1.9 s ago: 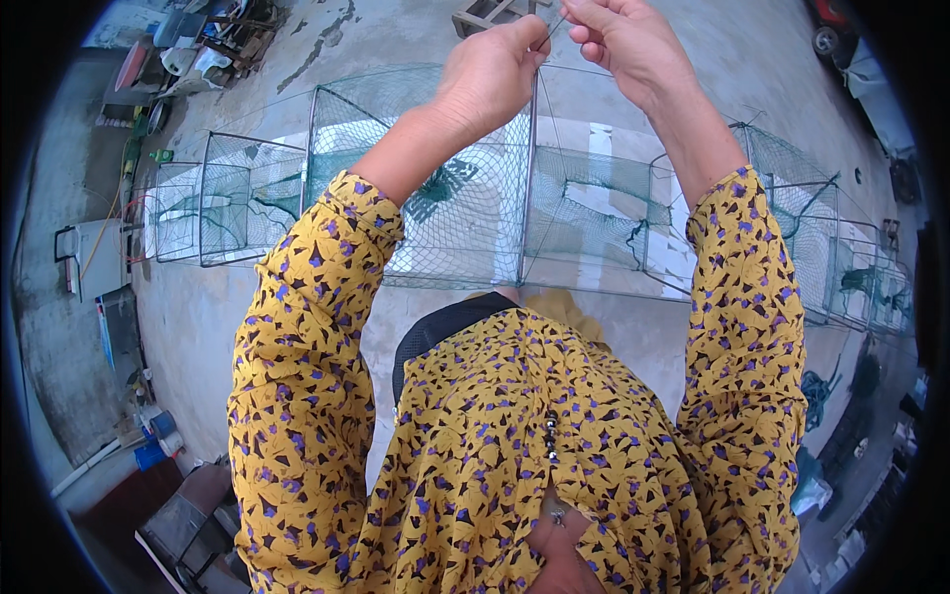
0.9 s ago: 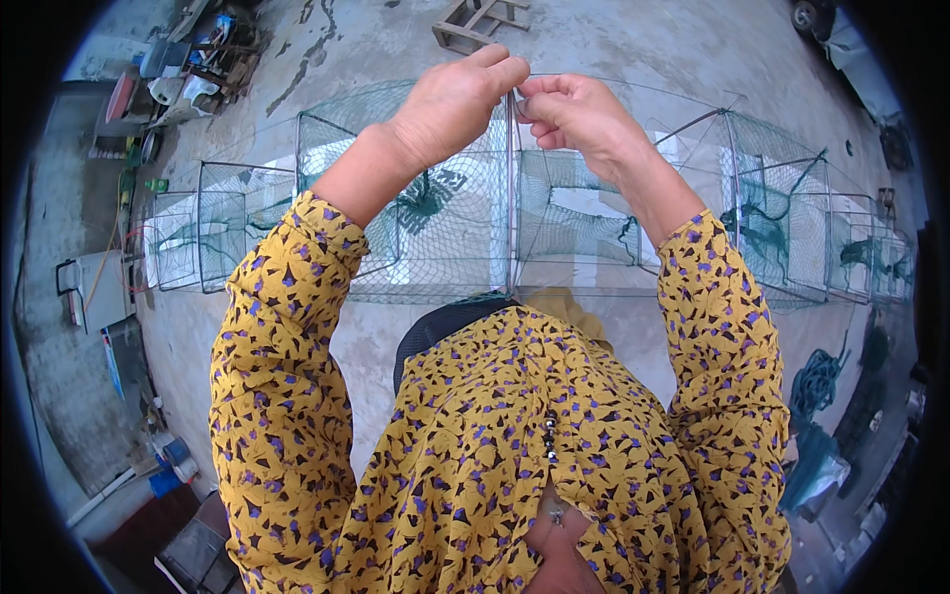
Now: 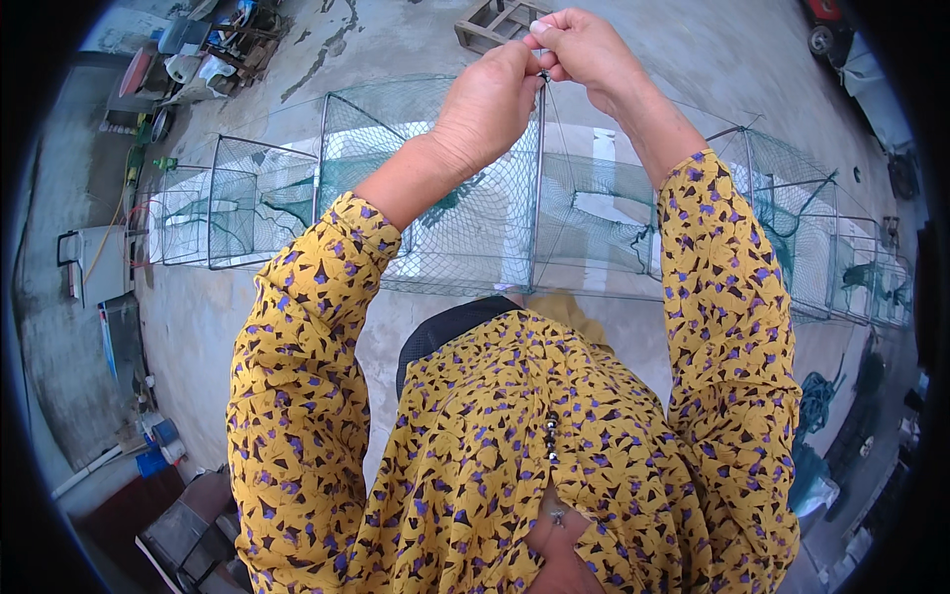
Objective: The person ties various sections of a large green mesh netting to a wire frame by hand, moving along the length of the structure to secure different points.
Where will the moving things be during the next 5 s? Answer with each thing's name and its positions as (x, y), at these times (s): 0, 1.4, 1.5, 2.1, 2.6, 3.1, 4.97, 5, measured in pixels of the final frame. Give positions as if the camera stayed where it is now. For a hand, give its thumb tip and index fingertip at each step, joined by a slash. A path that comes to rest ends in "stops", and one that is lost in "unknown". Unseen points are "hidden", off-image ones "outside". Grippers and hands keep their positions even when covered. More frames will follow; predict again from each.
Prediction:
green mesh net funnel: hidden (742, 210) (742, 210) (742, 210) (742, 210) (584, 192) (518, 203) (519, 201)
left hand: (533, 79)/(532, 70) (567, 144)/(576, 119) (597, 160)/(606, 137) (617, 272)/(627, 268) (577, 223)/(540, 197) (576, 214)/(560, 205) (521, 176)/(507, 173) (524, 177)/(509, 171)
right hand: (536, 29)/(533, 34) (725, 111)/(716, 108) (762, 145)/(753, 139) (746, 166)/(734, 160) (691, 132)/(683, 132) (609, 166)/(613, 155) (586, 188)/(553, 180) (585, 189)/(555, 182)

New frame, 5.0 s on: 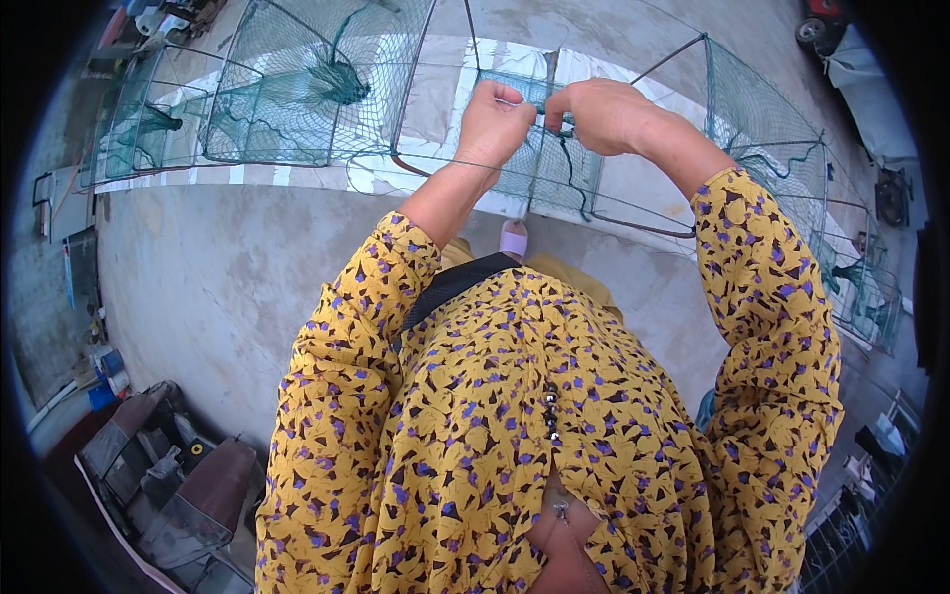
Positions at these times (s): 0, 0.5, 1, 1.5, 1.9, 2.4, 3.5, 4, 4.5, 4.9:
green mesh net funnel: (540, 116) (541, 96) (530, 87) (527, 84) (525, 87) (529, 87) (532, 87) (561, 90) (571, 103) (582, 100)
left hand: (533, 112)/(517, 105) (520, 94)/(517, 90) (496, 86)/(500, 75) (476, 75)/(473, 72) (483, 69)/(482, 69) (483, 69)/(481, 71) (487, 70)/(486, 72) (532, 77)/(511, 59) (591, 109)/(580, 98) (584, 106)/(581, 105)
right hand: (599, 129)/(567, 120) (597, 140)/(590, 125) (609, 129)/(607, 115) (613, 118)/(606, 106) (611, 118)/(612, 108) (617, 119)/(611, 109) (619, 120)/(617, 108) (612, 115)/(611, 105) (602, 103)/(606, 96) (602, 86)/(603, 68)

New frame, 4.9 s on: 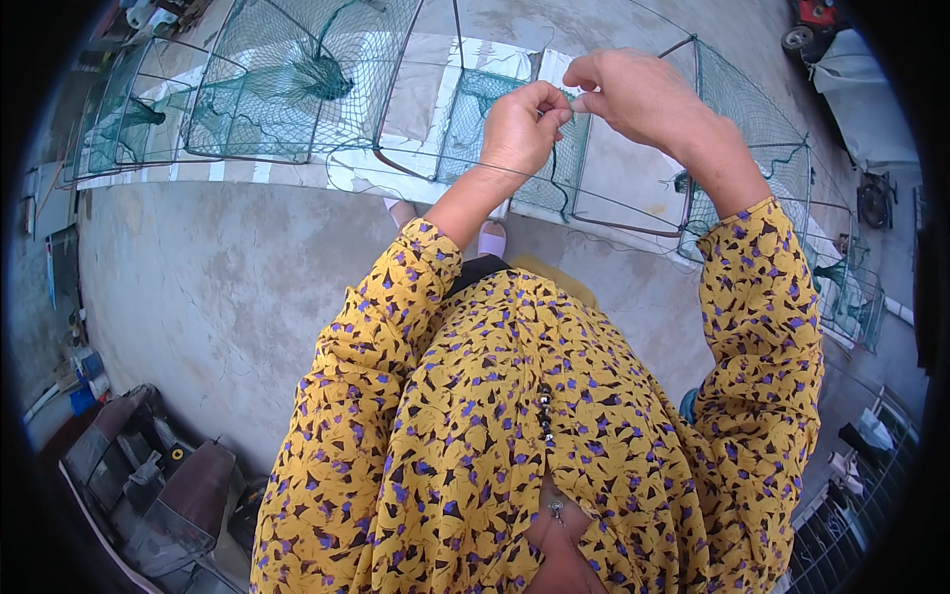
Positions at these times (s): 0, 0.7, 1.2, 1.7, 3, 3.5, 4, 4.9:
green mesh net funnel: (572, 114) (527, 126) (515, 124) (516, 115) (551, 152) (555, 124) (561, 123) (597, 158)
thin green twine: hidden (593, 175) (641, 208) (674, 145) (590, 164) (592, 146) (619, 142) (652, 164)
left hand: (567, 115)/(564, 114) (520, 112)/(518, 111) (504, 112)/(501, 111) (507, 111)/(507, 115) (548, 121)/(546, 121) (557, 108)/(552, 104) (519, 53)/(530, 49) (607, 117)/(613, 85)
right hand: (587, 97)/(588, 79) (681, 216)/(691, 200) (776, 276)/(784, 275) (873, 163)/(854, 136) (564, 124)/(562, 109) (562, 106)/(567, 96) (620, 55)/(609, 50) (600, 23)/(578, 38)

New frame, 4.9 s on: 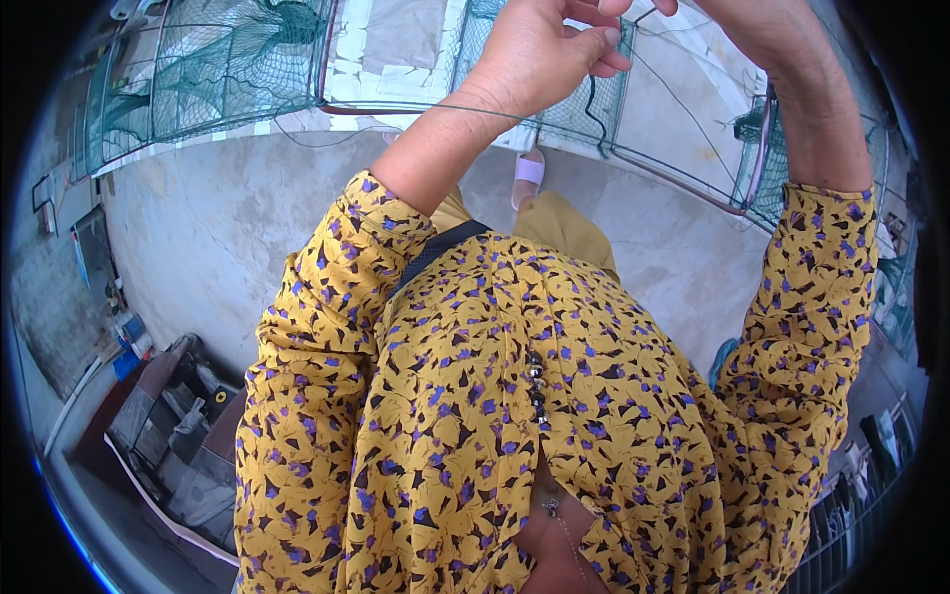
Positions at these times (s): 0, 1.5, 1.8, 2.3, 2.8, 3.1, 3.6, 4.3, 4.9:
green mesh net funnel: (594, 82) (566, 84) (566, 82) (583, 34) (588, 37) (585, 36) (571, 38) stops
thin green twine: (665, 89) (633, 98) (639, 104) (626, 75) (601, 16) (609, 9) (601, 15) (599, 96) (598, 98)
left hand: (604, 34)/outside (579, 55)/(584, 52) (572, 58)/(576, 50) (608, 61)/(586, 62) (601, 55)/(590, 46) (592, 65)/(578, 54) (580, 60)/(568, 56) stops
right hand: outside (629, 88)/(630, 70) (611, 79)/(610, 68) outside outside outside outside (609, 37)/(601, 30) (609, 57)/(598, 45)

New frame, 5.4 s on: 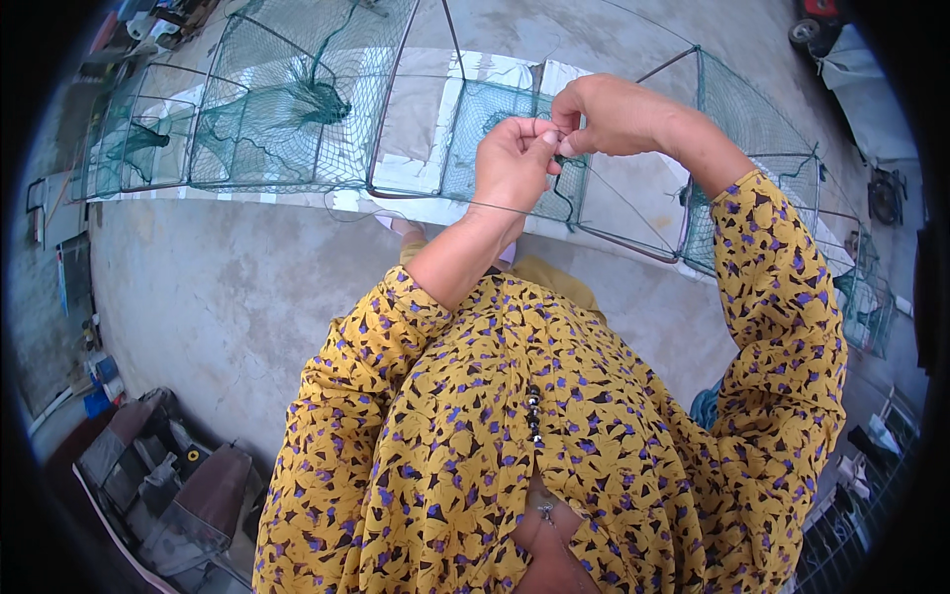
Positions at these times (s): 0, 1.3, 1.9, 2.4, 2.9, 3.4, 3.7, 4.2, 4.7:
green mesh net funnel: (561, 156) (553, 131) (555, 117) (562, 146) (574, 130) (543, 111) stops
thin green twine: (582, 163) (580, 156) (592, 155) (603, 151) (613, 110) (611, 69) (614, 76) (644, 39) outside
left hand: (557, 135)/(555, 135) (558, 144)/(578, 160) (586, 144)/(589, 150) (575, 153)/(577, 138) (571, 118)/(561, 113) (610, 82)/(607, 80) (633, 39)/(633, 48) (645, 41)/(642, 56) (627, 13)/(629, 27)
right hand: (580, 146)/(577, 134) (587, 145)/(593, 140) (591, 120)/(606, 124) (629, 174)/(636, 170) (668, 107)/(668, 113) outside outside (658, 37)/(650, 35) outside

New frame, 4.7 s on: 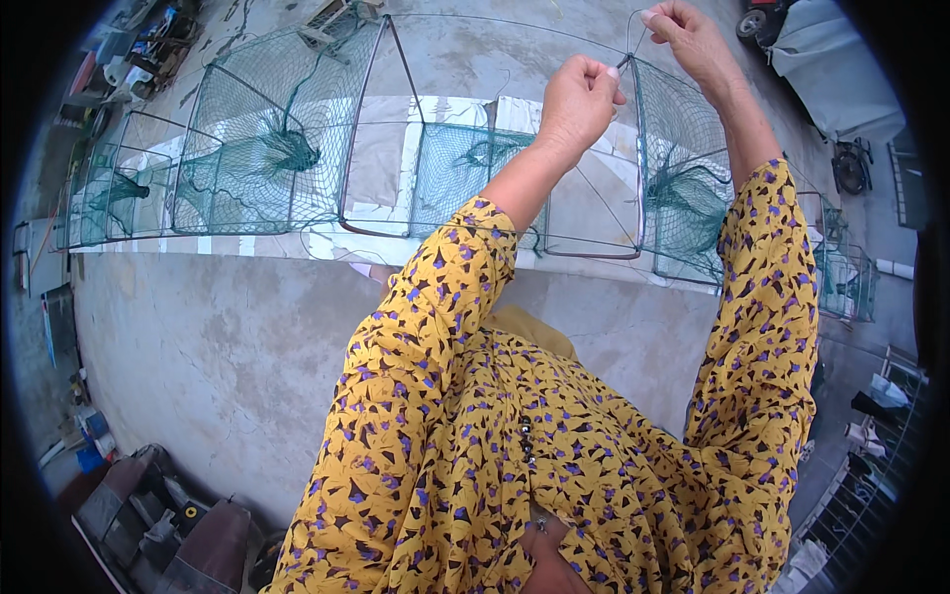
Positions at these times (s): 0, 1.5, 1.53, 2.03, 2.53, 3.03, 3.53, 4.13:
thin green twine: (628, 56) (572, 142) (573, 141) (572, 142) (593, 95) (614, 80) (600, 85) (566, 150)
left hand: (610, 72)/(612, 85) (575, 74)/(591, 102) (575, 73)/(591, 101) (581, 68)/(593, 96) (588, 78)/(595, 99) (602, 96)/(615, 84) (588, 89)/(591, 98) (574, 86)/(592, 106)
right hand: (641, 20)/(641, 22) (615, 103)/(611, 100) (614, 102)/(612, 100) (607, 96)/(603, 94) (613, 82)/(613, 81) (640, 44)/(652, 37) (632, 81)/(638, 90) (603, 111)/(599, 113)

